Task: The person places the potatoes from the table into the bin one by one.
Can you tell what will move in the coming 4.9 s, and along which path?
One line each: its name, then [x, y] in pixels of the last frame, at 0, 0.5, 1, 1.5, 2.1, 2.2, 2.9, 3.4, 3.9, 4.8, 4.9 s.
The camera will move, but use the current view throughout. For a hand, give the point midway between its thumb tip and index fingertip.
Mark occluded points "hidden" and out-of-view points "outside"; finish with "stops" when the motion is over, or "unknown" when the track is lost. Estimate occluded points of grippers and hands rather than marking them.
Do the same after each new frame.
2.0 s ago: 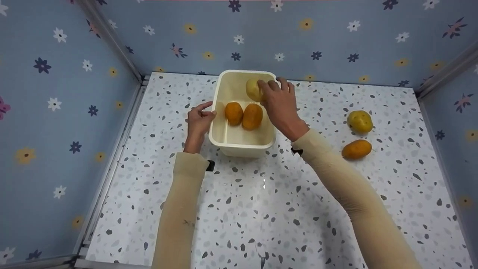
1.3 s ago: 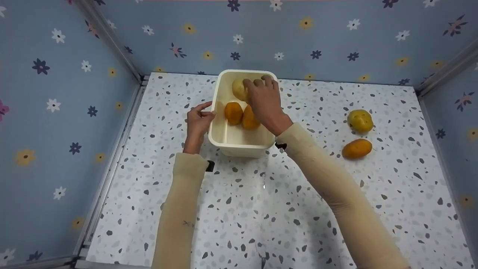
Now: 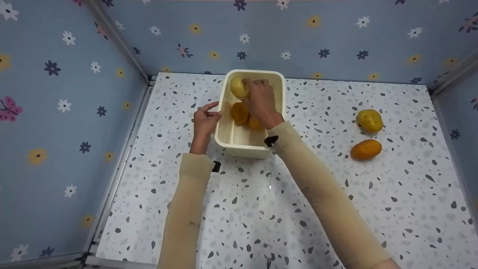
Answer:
pale yellow potato: [239, 87] [236, 96] [235, 104] [235, 106] [243, 141] stops
right hand: [237, 86] [232, 95] [232, 100] [231, 102] [232, 100] [232, 99] [242, 90] [265, 83] [308, 97] [347, 133] [349, 135]

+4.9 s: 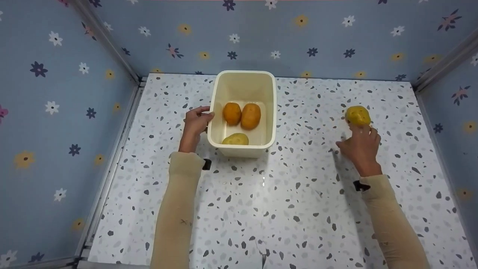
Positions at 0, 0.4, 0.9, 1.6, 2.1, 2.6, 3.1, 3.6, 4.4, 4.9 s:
orange oval potato: [354, 145] [354, 145] [354, 145] [348, 136] [338, 125] [325, 118] [311, 107] [299, 98] [276, 89] [264, 87]
right hand: [339, 131] [343, 138] [343, 140] [336, 132] [324, 122] [311, 116] [299, 106] [286, 97] [263, 88] [252, 87]

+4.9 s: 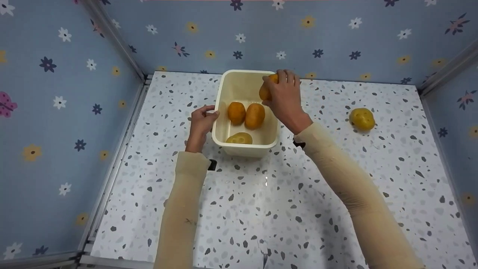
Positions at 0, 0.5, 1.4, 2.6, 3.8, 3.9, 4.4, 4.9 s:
orange oval potato: [270, 87] [262, 86] [254, 86] [252, 89] [247, 96] stops
right hand: [257, 87] [250, 87] [243, 84] [242, 84] [244, 84] [244, 84] [248, 70] [288, 76]

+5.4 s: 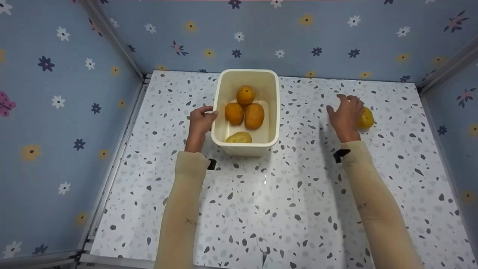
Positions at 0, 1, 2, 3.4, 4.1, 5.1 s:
yellow spotted potato: [362, 118] [360, 116] [361, 116] [350, 114] [328, 96] [292, 80]
right hand: [327, 97] [351, 113] [356, 111] [346, 109] [323, 92] [287, 78]

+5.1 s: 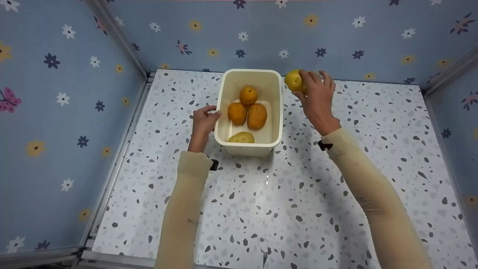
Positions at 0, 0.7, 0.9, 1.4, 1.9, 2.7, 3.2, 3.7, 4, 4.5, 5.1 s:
yellow spotted potato: [296, 81] [268, 79] [262, 80] [252, 81] [246, 84] [244, 85] [241, 99] [238, 111] [238, 112] [238, 125] [239, 126]
right hand: [291, 78] [263, 77] [257, 78] [247, 78] [242, 80] [239, 82] [236, 95] [234, 106] [233, 109] [233, 111] [236, 102]

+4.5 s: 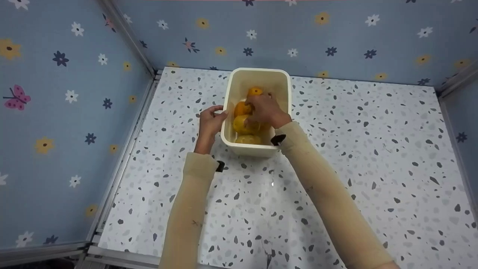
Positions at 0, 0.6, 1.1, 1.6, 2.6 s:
right hand: [239, 110] [243, 102] [262, 84] [297, 93] [325, 119]

